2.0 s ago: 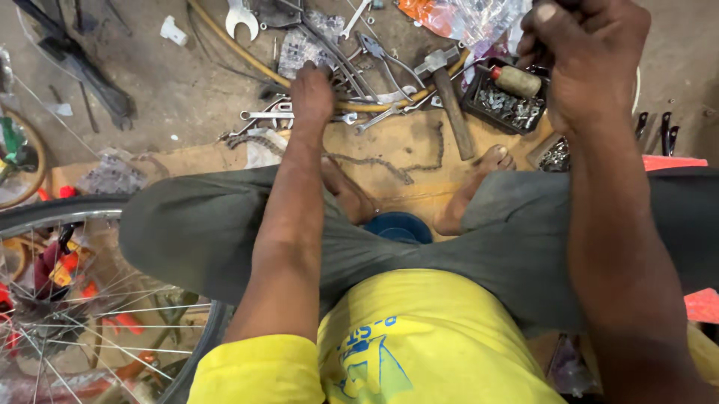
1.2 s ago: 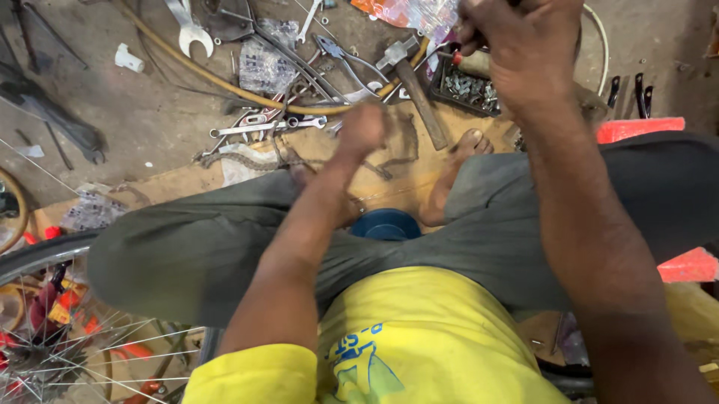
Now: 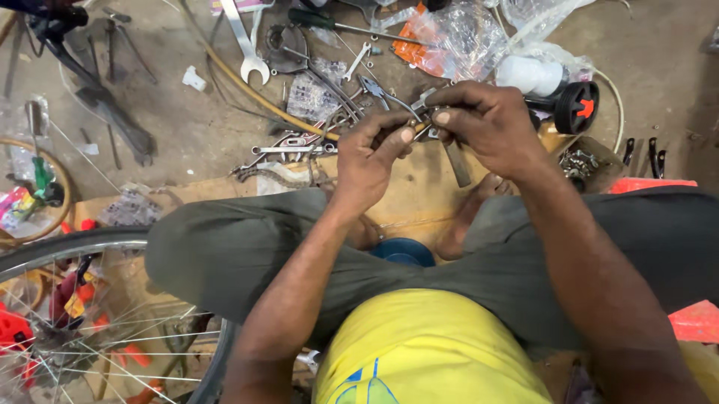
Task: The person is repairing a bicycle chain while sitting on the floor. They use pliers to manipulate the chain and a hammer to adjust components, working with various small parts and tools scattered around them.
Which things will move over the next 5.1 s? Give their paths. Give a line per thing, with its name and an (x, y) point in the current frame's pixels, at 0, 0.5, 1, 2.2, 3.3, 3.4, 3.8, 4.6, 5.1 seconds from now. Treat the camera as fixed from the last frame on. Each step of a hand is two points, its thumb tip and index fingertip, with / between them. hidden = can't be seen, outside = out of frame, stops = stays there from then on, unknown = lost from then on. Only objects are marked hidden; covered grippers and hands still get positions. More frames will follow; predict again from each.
bicycle chain: (297, 182) (286, 179) (294, 175) (291, 173) (290, 175) (288, 176) (285, 176) (274, 178) (276, 178)
left hand: (409, 132)/(408, 118) (407, 136)/(412, 127) (410, 160)/(408, 162) (414, 154)/(410, 155) (416, 151)/(410, 137) (415, 150)/(410, 135) (415, 147)/(411, 131) (405, 146)/(400, 124) (393, 145)/(400, 118)
right hand: (439, 117)/(431, 104) (425, 133)/(418, 118) (441, 150)/(421, 141) (433, 151)/(418, 141) (433, 140)/(428, 126) (433, 139)/(428, 125) (431, 141)/(427, 127) (426, 137)/(424, 123) (427, 133)/(423, 121)

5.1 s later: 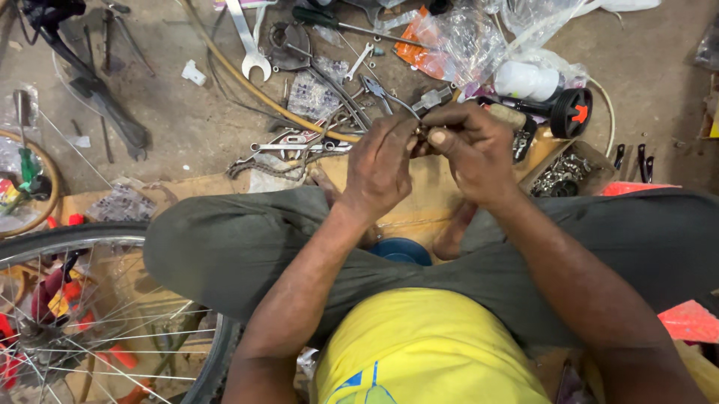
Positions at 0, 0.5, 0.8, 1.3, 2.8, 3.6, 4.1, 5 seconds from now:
metal pliers: (383, 97) (383, 97) (383, 97) (374, 90) (441, 108) (439, 121) (433, 111) (423, 130)
left hand: (401, 145)/(410, 117) (418, 113)/(419, 105) (382, 94)/(383, 93) (393, 103)/(387, 105) (408, 103)/(400, 111) (417, 114)/(398, 120) (399, 103)/(395, 117) (404, 88)/(407, 84)
right hand: (436, 133)/(431, 121) (428, 111)/(434, 82) (404, 103)/(414, 68) (389, 116)/(396, 103) (439, 133)/(445, 118) (448, 133)/(443, 116) (443, 127)/(431, 91) (429, 105)/(423, 93)

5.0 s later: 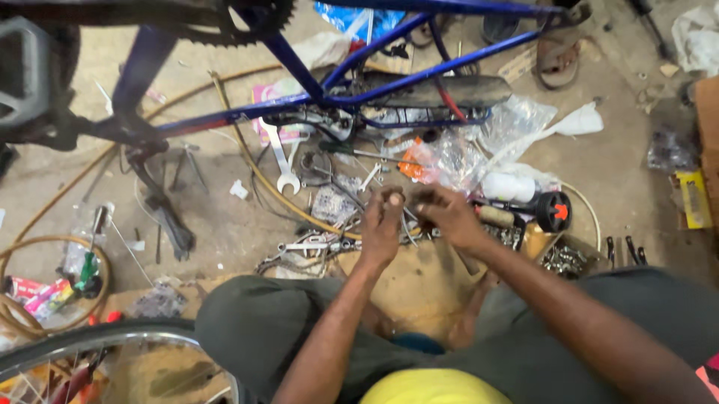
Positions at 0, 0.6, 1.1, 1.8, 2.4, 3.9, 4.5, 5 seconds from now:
bicycle chain: (315, 265) (320, 265) (331, 254) (328, 253) (324, 249) (322, 249) (326, 244) (317, 251)
left hand: (398, 198)/(401, 195) (402, 199)/(402, 185) (422, 205)/(423, 196) (399, 193)/(405, 185) (414, 206)/(414, 194) (410, 213)/(409, 199) (419, 216)/(411, 202) (378, 183)/(374, 173)
right hand: (419, 210)/(415, 202) (403, 227)/(400, 211) (432, 201)/(433, 197) (440, 188)/(433, 179) (431, 202)/(423, 188) (431, 206)/(424, 199) (432, 206)/(423, 203) (416, 202)/(411, 195)

